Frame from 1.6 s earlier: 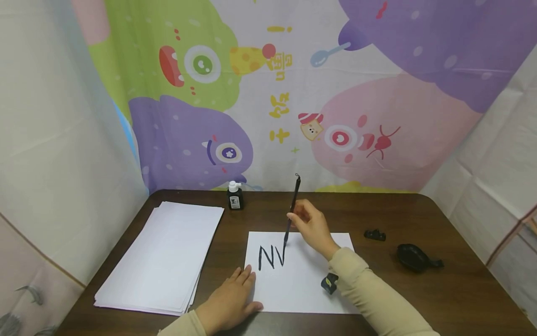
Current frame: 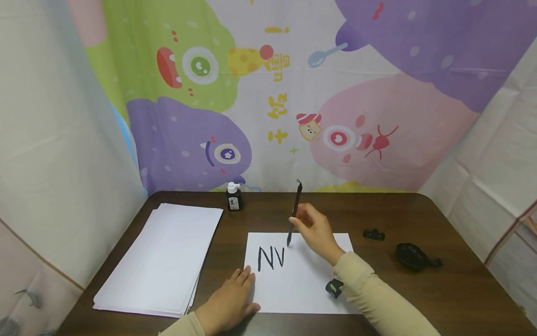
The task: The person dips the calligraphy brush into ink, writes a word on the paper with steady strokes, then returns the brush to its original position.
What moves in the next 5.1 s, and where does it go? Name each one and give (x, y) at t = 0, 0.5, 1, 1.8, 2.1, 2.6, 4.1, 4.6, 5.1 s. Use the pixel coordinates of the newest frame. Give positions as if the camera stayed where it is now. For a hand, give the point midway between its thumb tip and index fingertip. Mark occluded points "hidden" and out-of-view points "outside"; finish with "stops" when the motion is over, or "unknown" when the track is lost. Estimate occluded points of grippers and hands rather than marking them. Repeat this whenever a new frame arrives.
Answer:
black calligraphy brush: (294, 214) (293, 218) (292, 221) (292, 228) (292, 231) (293, 229) (312, 211) (307, 213) (304, 214)
right hand: (288, 215) (287, 218) (287, 222) (286, 229) (286, 231) (287, 229) (304, 211) (300, 215) (296, 216)

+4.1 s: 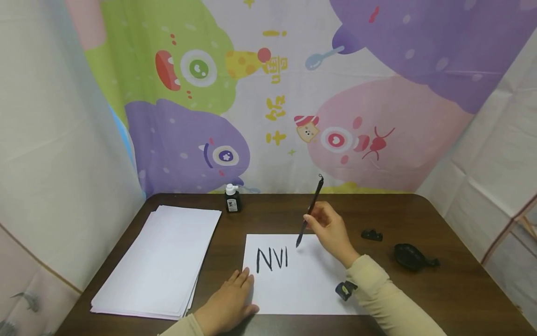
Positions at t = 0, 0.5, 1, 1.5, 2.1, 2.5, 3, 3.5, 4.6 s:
black calligraphy brush: (310, 212) (305, 214) (302, 215) (300, 218) (299, 222) (299, 224) (298, 229) (299, 233) (306, 213)
right hand: (302, 212) (298, 216) (295, 217) (293, 219) (292, 223) (292, 226) (291, 230) (292, 233) (299, 216)

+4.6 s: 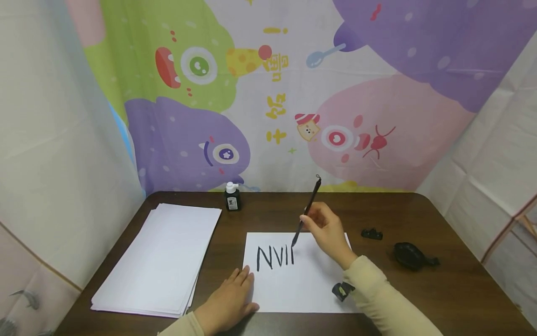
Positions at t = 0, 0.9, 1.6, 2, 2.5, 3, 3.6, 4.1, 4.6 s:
black calligraphy brush: (306, 212) (308, 213) (309, 214) (310, 216) (308, 220) (305, 223) (300, 225) (296, 226) (311, 214)
right hand: (300, 215) (300, 213) (302, 216) (303, 217) (302, 220) (299, 223) (293, 226) (291, 226) (303, 216)

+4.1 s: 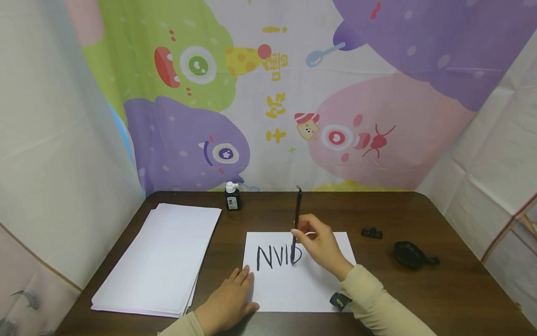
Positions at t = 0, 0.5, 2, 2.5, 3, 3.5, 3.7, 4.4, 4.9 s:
black calligraphy brush: (296, 226) (311, 214) (318, 212) (317, 213) (317, 215) (315, 218) (315, 219) (315, 222) (315, 225)
right hand: (291, 226) (303, 215) (310, 212) (309, 214) (309, 216) (308, 217) (308, 219) (307, 223) (307, 226)

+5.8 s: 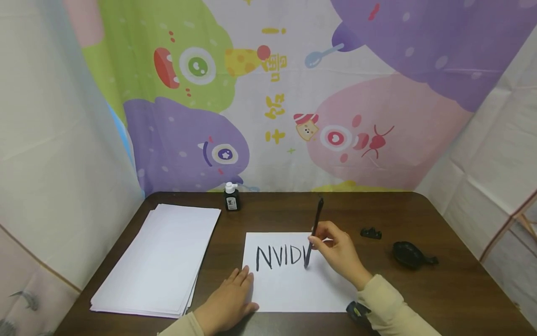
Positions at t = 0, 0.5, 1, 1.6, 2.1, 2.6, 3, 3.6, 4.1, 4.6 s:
black calligraphy brush: (314, 233) (316, 229) (328, 215) (333, 211) (333, 211) (329, 213) (327, 216) (323, 220) (321, 225) (318, 230)
right hand: (306, 233) (308, 230) (319, 216) (325, 212) (324, 211) (321, 214) (319, 216) (315, 221) (312, 225) (311, 230)

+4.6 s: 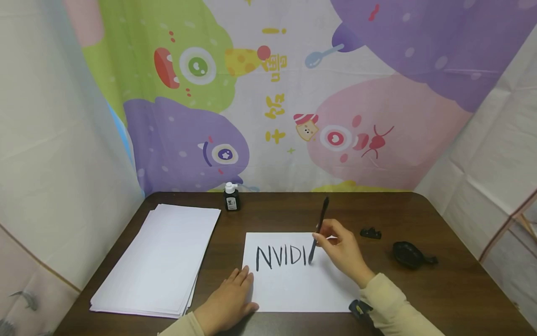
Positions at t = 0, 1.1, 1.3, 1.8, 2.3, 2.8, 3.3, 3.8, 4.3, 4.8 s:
black calligraphy brush: (318, 231) (333, 213) (336, 212) (333, 213) (332, 214) (332, 216) (334, 220) (337, 224) (341, 228) (345, 224)
right hand: (311, 230) (324, 215) (327, 213) (324, 213) (323, 214) (323, 217) (325, 220) (328, 225) (332, 230) (335, 225)

